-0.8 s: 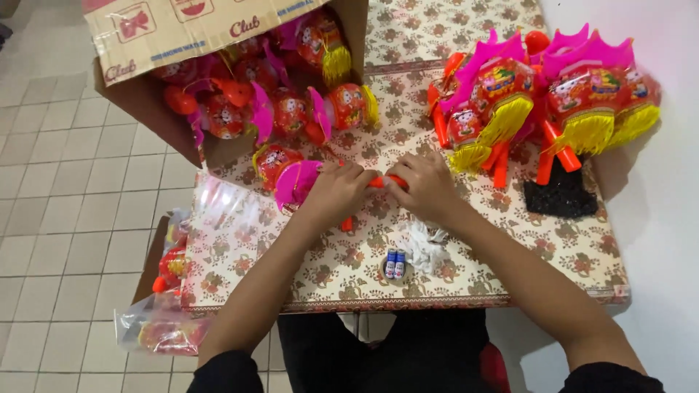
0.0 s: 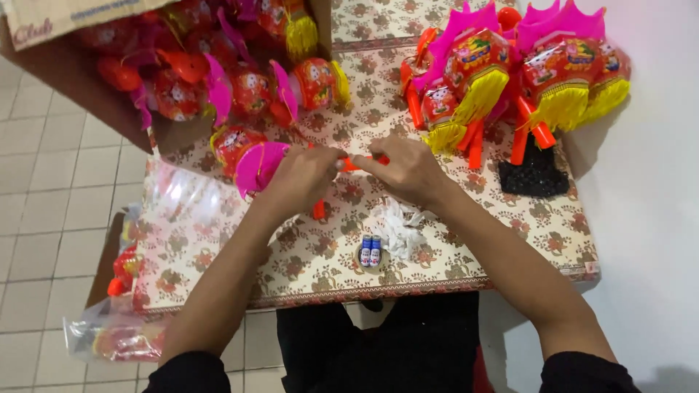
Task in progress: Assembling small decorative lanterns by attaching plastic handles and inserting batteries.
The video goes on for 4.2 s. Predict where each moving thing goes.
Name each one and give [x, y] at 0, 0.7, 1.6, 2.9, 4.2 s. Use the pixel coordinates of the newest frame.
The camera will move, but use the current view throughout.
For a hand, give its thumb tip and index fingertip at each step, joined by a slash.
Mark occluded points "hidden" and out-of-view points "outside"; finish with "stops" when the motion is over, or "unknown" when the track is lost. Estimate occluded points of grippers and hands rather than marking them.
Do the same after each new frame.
orange plastic lantern handle: [343, 165] [345, 169] [315, 165] [339, 174] [344, 179]
pair of blue and white batteries: [370, 251] [370, 251] [370, 251] [385, 158] [383, 167]
left hand: [334, 169]/[341, 161] [346, 175]/[345, 165] [328, 162]/[334, 150] [363, 178]/[362, 155] [367, 183]/[368, 159]
right hand: [364, 171]/[361, 161] [360, 175]/[359, 161] [368, 193]/[378, 174] [386, 166]/[390, 154] [390, 164]/[383, 161]

